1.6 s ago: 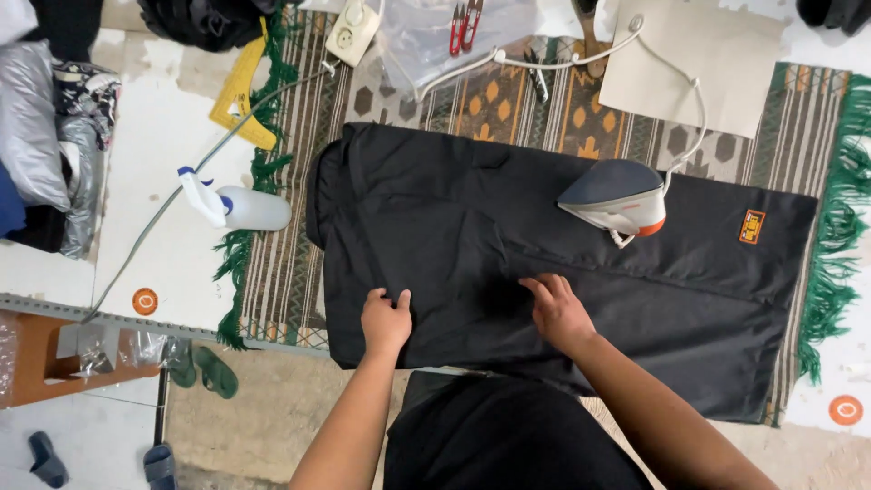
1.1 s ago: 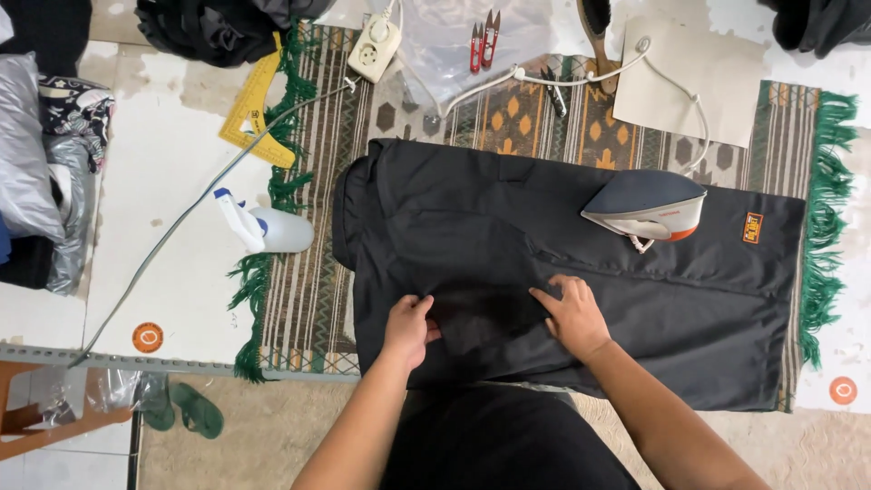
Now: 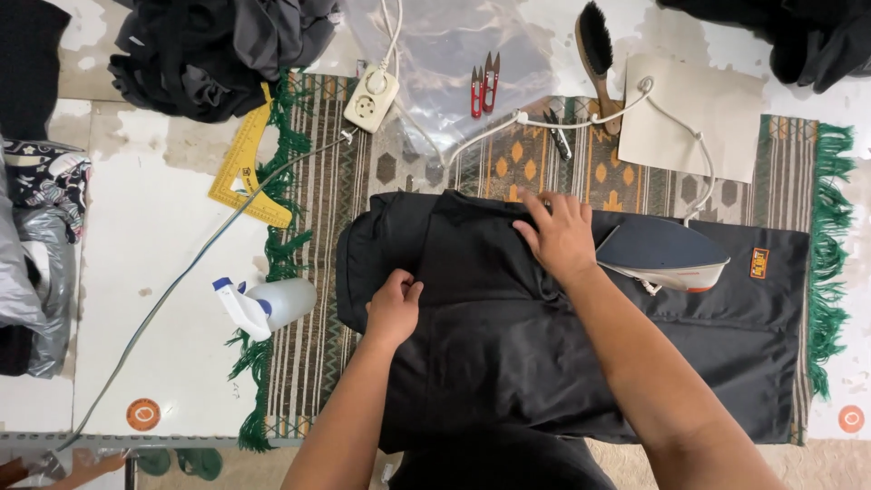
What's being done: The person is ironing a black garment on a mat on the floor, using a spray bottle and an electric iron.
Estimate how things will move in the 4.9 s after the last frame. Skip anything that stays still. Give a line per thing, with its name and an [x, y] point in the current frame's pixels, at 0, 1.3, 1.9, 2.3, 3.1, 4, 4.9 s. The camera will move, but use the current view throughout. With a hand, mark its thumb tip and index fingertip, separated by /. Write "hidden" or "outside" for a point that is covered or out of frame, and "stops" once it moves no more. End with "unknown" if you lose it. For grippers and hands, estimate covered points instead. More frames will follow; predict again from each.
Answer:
black trousers with orange patches: [558, 320] [546, 317] [569, 315] [576, 315] [578, 307] [581, 309] [561, 307]
left hand: [421, 282]/[415, 281] [421, 298]/[416, 299] [475, 283]/[459, 242] [474, 292]/[459, 240] [388, 187]/[377, 208] [474, 276]/[469, 236] [445, 322]/[444, 305]
right hand: [518, 224]/[530, 197] [546, 274]/[548, 279] [485, 289]/[496, 253] [491, 297]/[497, 256] [481, 275]/[485, 240] [480, 278]/[485, 241] [663, 254]/[683, 244]

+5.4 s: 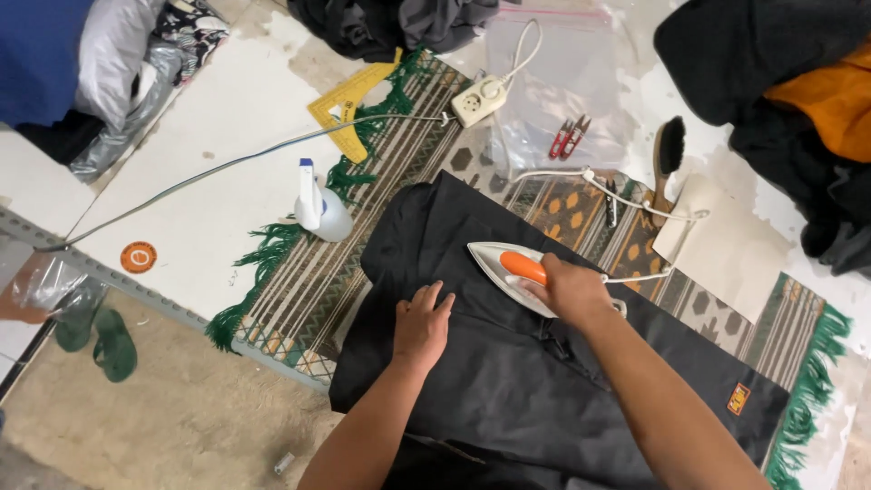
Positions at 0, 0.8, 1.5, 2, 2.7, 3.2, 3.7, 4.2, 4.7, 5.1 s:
white and orange electric iron: [524, 276] [505, 256] [507, 245] [607, 221] [818, 311] [626, 306] [710, 360] [786, 391] [783, 302] [707, 261]
left hand: [446, 314]/[450, 299] [448, 316]/[443, 297] [448, 318]/[442, 298] [459, 323]/[452, 297] [544, 320]/[549, 291] [557, 313]/[553, 283] [552, 314]/[550, 282] [555, 313]/[548, 282] [568, 331]/[555, 279] [574, 331]/[559, 278]
right hand: [526, 284]/[550, 272] [507, 263]/[531, 252] [509, 255]/[532, 243] [614, 228]/[624, 215] [756, 323]/[780, 315] [602, 327]/[615, 323] [684, 387]/[694, 384] [745, 410]/[764, 407] [807, 323]/[772, 322] [737, 285]/[716, 294]

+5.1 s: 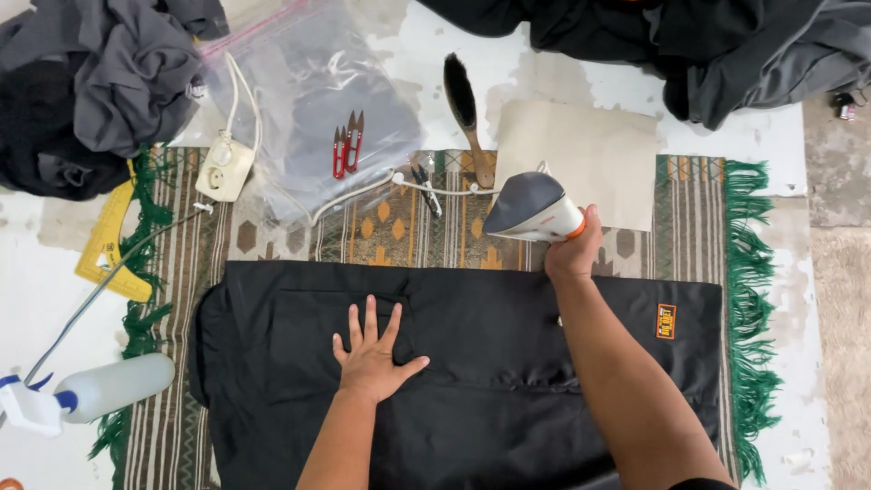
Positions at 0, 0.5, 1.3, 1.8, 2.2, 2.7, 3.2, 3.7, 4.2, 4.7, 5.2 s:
black trousers with orange patches: [463, 384] [463, 384] [463, 384] [461, 397] [453, 420] [455, 424] [473, 421] [459, 407] [457, 370] [447, 344] [462, 347]
left hand: [428, 359]/[399, 305] [425, 358]/[396, 310] outside outside outside outside outside outside [363, 406]/[364, 395] [386, 334]/[377, 323] [428, 344]/[422, 320]
right hand: [594, 208]/[578, 230] [591, 299]/[602, 287] outside outside outside outside outside outside/[748, 485] [744, 403]/[736, 404] [715, 345]/[723, 351] [717, 406]/[728, 407]

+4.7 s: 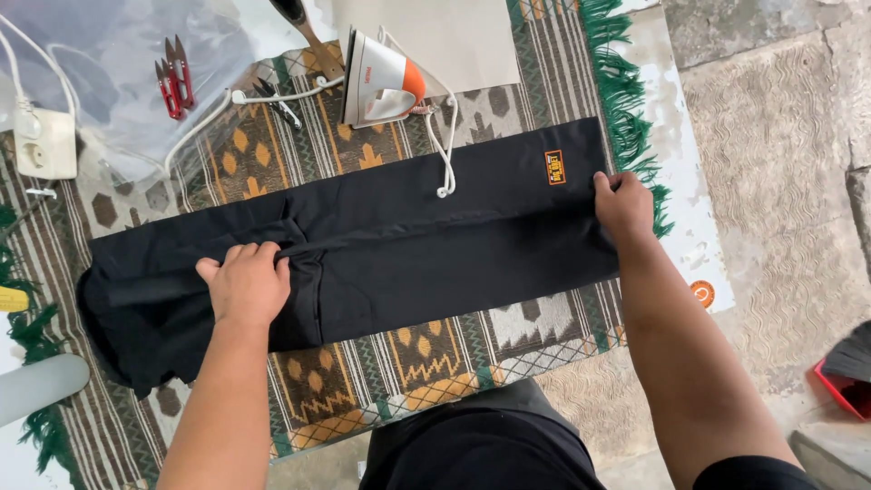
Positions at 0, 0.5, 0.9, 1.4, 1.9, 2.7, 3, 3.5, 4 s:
black trousers with orange patches: [354, 256] [364, 255] [359, 259] [369, 224] [351, 224] [380, 236] [390, 250] [390, 249] [363, 254]
left hand: [281, 260]/[273, 254] [325, 257]/[315, 237] [559, 220]/[554, 191] [577, 162]/[557, 161] [568, 152]/[542, 156] [431, 229]/[432, 207] [324, 322]/[276, 280] [187, 376]/[156, 378] [156, 387]/[163, 373]
right hand: [598, 176]/[610, 181] [616, 235]/[629, 233] [622, 237]/[623, 232] [622, 239]/[620, 230] [620, 241]/[620, 233] [606, 245]/[630, 224] [480, 254]/[486, 221] [329, 352]/[297, 308] [297, 343]/[294, 336]

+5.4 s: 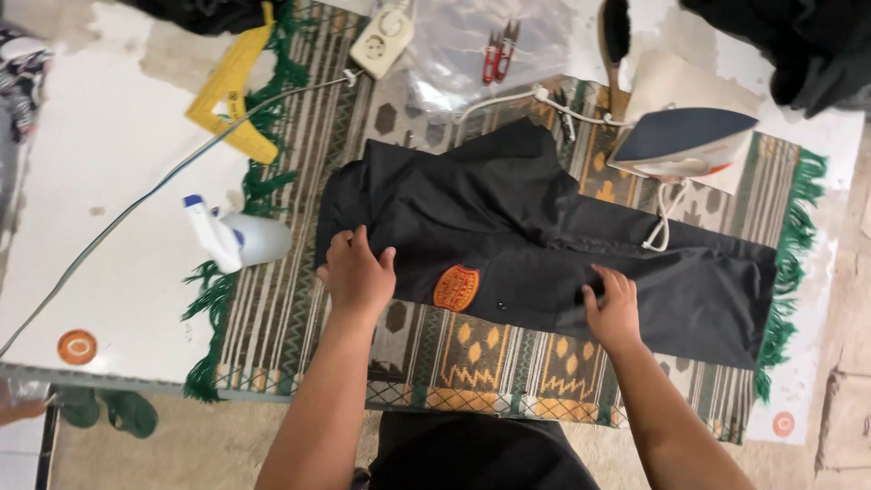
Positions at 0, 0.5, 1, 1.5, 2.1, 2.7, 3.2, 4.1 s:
black trousers with orange patches: [544, 252] [556, 254] [551, 255] [562, 262] [555, 268] [540, 276] [534, 273] [518, 258]
left hand: [387, 250]/[363, 237] [381, 235]/[365, 239] [403, 234]/[388, 233] [382, 282]/[382, 277] [373, 293]/[356, 296] [435, 342]/[422, 311] [356, 321]/[338, 304] [341, 305]/[339, 303]
right hand: [582, 289]/[592, 266] [559, 259]/[569, 245] [540, 255]/[557, 251] [543, 345]/[544, 320] [546, 298]/[563, 289] [465, 358]/[458, 323] [451, 321]/[444, 302] [412, 204]/[416, 194]

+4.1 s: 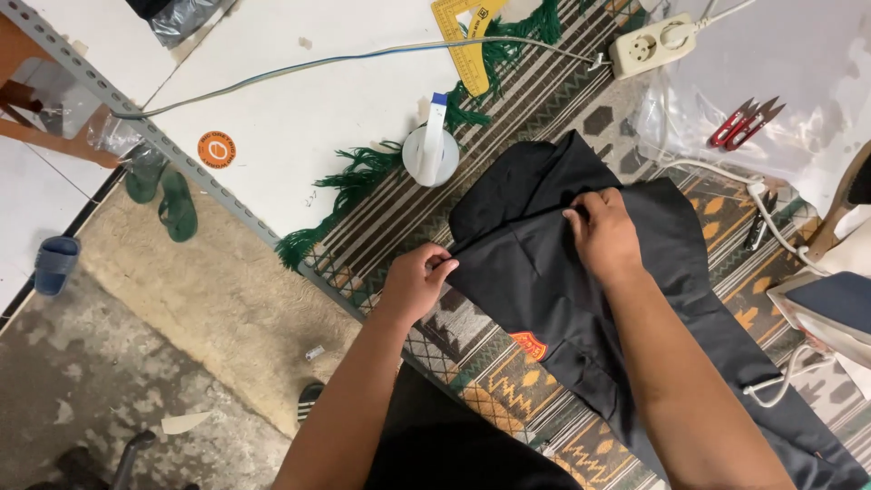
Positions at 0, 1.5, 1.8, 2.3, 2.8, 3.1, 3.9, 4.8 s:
black trousers with orange patches: [640, 327] [640, 320] [638, 332] [643, 329] [640, 337] [651, 334] [615, 309] [641, 313]
left hand: [452, 262]/[447, 258] [544, 345]/[545, 303] [548, 343]/[540, 297] [539, 337]/[537, 294] [539, 357]/[546, 313] [496, 304]/[501, 285] [459, 269]/[449, 260] [454, 268]/[442, 252]
right hand: [568, 212]/[577, 205] [632, 311]/[648, 313] [670, 292]/[682, 295] [562, 361]/[567, 333] [528, 377]/[538, 341] [527, 377]/[536, 338] [580, 148]/[585, 132] [527, 226]/[528, 216]

